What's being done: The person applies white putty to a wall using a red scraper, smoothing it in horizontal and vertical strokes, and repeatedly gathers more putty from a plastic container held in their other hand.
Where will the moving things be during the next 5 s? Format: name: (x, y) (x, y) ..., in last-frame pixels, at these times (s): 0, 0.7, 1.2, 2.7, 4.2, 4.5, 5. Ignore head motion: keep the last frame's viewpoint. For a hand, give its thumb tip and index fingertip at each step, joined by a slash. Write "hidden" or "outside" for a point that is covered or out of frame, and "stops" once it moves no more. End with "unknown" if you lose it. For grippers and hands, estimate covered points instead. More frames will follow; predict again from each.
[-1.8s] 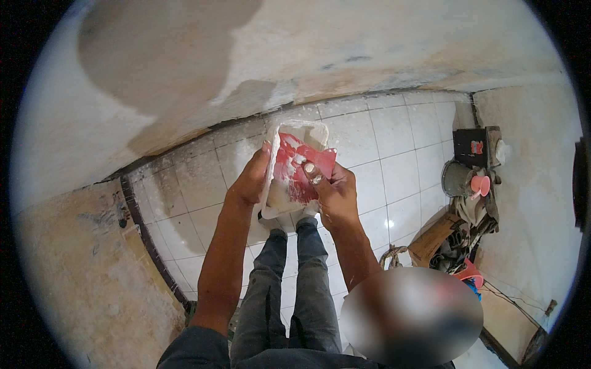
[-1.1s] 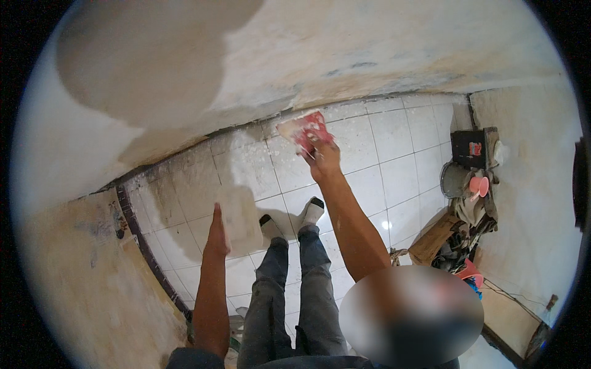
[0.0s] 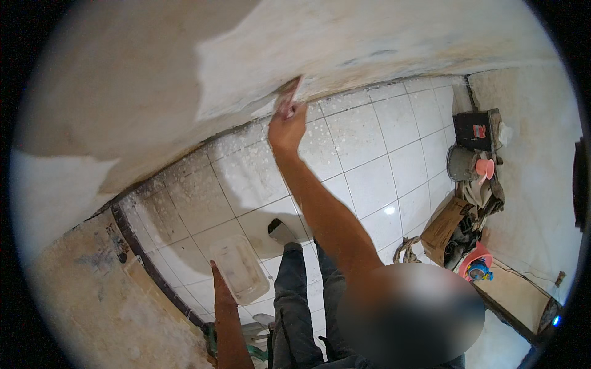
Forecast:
red putty scraper: (289, 98) (323, 104) (303, 84) (237, 142) (454, 205) (476, 173) (510, 158)
white rectangular plastic container: (240, 269) (244, 269) (240, 274) (241, 278) (453, 197) (475, 158) (495, 141)
left hand: (209, 261)/(229, 251) (214, 261)/(234, 250) (210, 268)/(229, 256) (211, 272)/(227, 258) (451, 179)/(448, 173) (478, 136)/(469, 136) (501, 128)/(488, 132)
right hand: (285, 108)/(291, 106) (317, 118)/(313, 115) (293, 87)/(296, 91) (237, 165)/(243, 154) (451, 215)/(452, 217) (476, 180)/(474, 185) (510, 159)/(509, 161)

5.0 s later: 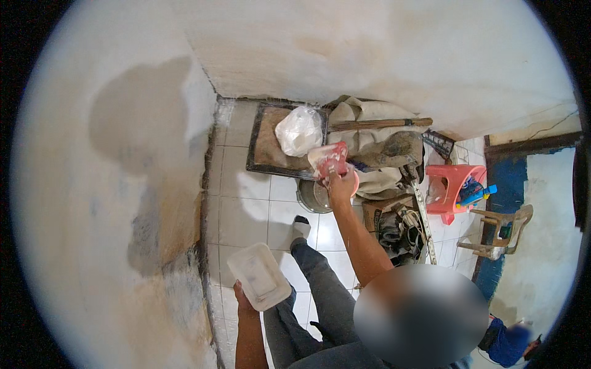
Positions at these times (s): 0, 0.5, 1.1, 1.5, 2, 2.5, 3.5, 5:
red putty scraper: (329, 160) (320, 129) (334, 141) (314, 143) (313, 129) (311, 131) (305, 133) (293, 156)
white rectangular plastic container: (260, 276) (278, 221) (264, 179) (277, 165) (266, 126) (264, 145) (280, 155) (278, 167)
left hand: (237, 281)/(249, 266) (255, 218)/(270, 214) (246, 171)/(258, 174) (255, 155)/(269, 157) (245, 121)/(260, 114) (249, 137)/(261, 136) (258, 147)/(271, 143) (260, 165)/(275, 162)
right hand: (329, 166)/(333, 164) (321, 136)/(325, 134) (336, 150)/(338, 149) (322, 149)/(322, 149) (317, 124)/(316, 127) (314, 126)/(315, 127) (306, 129)/(304, 135) (301, 155)/(302, 154)

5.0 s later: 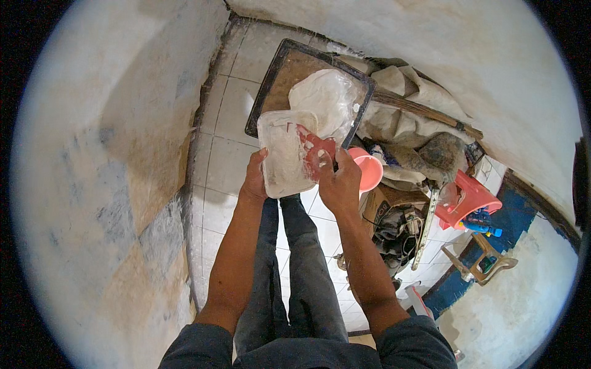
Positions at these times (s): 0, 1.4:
red putty scraper: (313, 150) (298, 116)
white rectangular plastic container: (288, 153) (269, 136)
left hand: (263, 148)/(286, 140) (239, 143)/(259, 126)
right hand: (325, 155)/(327, 150) (354, 182)/(351, 186)

